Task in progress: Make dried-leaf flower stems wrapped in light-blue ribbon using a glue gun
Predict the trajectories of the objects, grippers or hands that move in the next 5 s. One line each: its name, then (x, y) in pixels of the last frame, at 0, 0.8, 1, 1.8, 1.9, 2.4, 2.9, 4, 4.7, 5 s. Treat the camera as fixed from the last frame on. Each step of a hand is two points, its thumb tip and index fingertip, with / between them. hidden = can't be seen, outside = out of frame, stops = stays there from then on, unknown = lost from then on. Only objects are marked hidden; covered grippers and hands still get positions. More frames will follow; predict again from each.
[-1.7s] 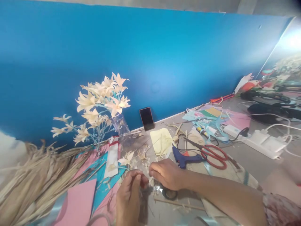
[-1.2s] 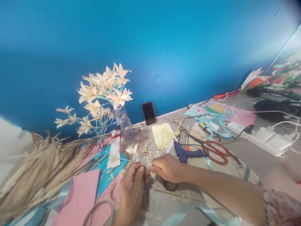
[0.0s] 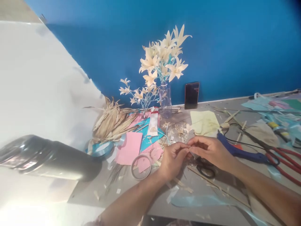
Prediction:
dried-leaf flower on thin stem: hidden hidden hidden hidden hidden (177, 122) hidden (182, 137) (181, 141) (181, 142)
dried-leaf flower on thin stem: hidden (208, 115) (208, 115) (202, 117) (200, 118) (194, 125) (188, 131) (183, 124) (187, 126) (188, 127)
left hand: (188, 149)/(191, 152) (189, 151)/(192, 157) (180, 143)/(184, 145) (188, 148)/(188, 149) (191, 152)/(190, 152) (183, 144)/(182, 144) (189, 153)/(189, 154) (185, 150)/(186, 152) stops
right hand: (189, 148)/(188, 148) (200, 131)/(200, 135) (201, 130)/(200, 134) (193, 137)/(195, 140) (190, 142)/(192, 144) (191, 145)/(191, 148) (194, 140)/(194, 144) (193, 137)/(193, 139) stops

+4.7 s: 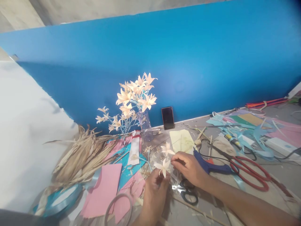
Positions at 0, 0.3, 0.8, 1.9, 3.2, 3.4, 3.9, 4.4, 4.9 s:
dried-leaf flower on thin stem: (163, 167) (163, 168) (164, 168) (160, 165) (140, 168) (137, 168) (153, 156) (159, 163) (162, 168)
dried-leaf flower on thin stem: (167, 149) (168, 150) (170, 153) hidden (163, 157) (163, 153) (165, 154) (165, 154) (167, 149)
left hand: (168, 175)/(169, 179) (168, 175)/(169, 178) (168, 175)/(169, 177) (157, 164)/(159, 169) (155, 163)/(162, 170) (157, 164)/(162, 176) (164, 172)/(166, 170) (165, 172)/(169, 175) (166, 174)/(169, 180)

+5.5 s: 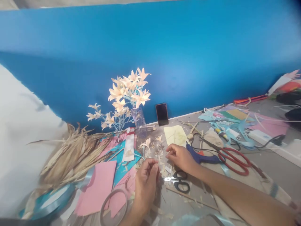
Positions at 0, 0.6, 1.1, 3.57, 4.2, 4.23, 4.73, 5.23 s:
small black-handled scissors: (177, 181) (177, 181) (177, 181) (225, 129) (239, 112) (241, 112) (251, 176) (239, 193)
long light-blue ribbon strip: (200, 218) (200, 218) (200, 218) (200, 218) outside outside (232, 192) (217, 196)
dried-leaf flower on thin stem: (146, 144) (149, 145) (150, 149) hidden hidden hidden hidden hidden
left hand: (157, 163)/(158, 164) (162, 164)/(159, 164) (163, 163)/(158, 161) (177, 166)/(175, 171) (233, 201)/(238, 220) (244, 215)/(244, 224) (230, 197)/(225, 202) (201, 192)/(195, 195)
right hand: (168, 156)/(167, 154) (166, 156)/(166, 157) (165, 156)/(167, 156) (229, 132)/(228, 127) (237, 122)/(238, 120) (236, 124)/(238, 122) (250, 194)/(234, 178) unknown

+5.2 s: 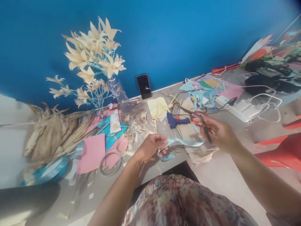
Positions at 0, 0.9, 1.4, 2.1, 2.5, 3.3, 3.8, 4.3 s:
small black-handled scissors: (195, 138) (176, 158) (171, 158) (172, 157) (172, 156) stops
left hand: (171, 141)/(168, 144) (164, 145)/(163, 150) (162, 143)/(157, 148) (165, 141)/(160, 150) (167, 142)/(163, 148) (169, 145)/(165, 151) (165, 142)/(161, 149) (162, 139)/(158, 146)

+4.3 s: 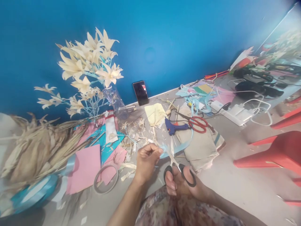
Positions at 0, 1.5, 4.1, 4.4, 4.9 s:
small black-handled scissors: (175, 166) (177, 169) hidden (194, 139) (194, 139)
long light-blue ribbon strip: (182, 146) (180, 146) (178, 164) stops
short light-blue ribbon piece: hidden hidden (156, 155) (157, 153) (144, 141)
left hand: (163, 149)/(159, 157) (165, 154)/(160, 163) (155, 146)/(153, 151) (156, 147)/(153, 151) (147, 146)/(147, 151)
right hand: (189, 166)/(173, 183) (191, 172)/(175, 186) unknown

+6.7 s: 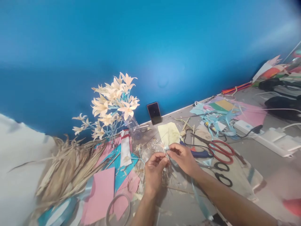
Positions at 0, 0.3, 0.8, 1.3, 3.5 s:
dried-leaf flower on thin stem: (158, 146) (161, 148) (165, 146) (164, 147) hidden
dark blue glue gun: (198, 153) (198, 153) (198, 153) (198, 153) (189, 151)
left hand: (167, 158)/(165, 156) (167, 158)/(165, 159) (169, 158)/(166, 156) (167, 158)/(165, 159) (162, 145)/(162, 146)
right hand: (167, 151)/(169, 153) (167, 153)/(169, 156) (166, 154)/(168, 157) (165, 154)/(167, 157) (197, 153)/(194, 150)

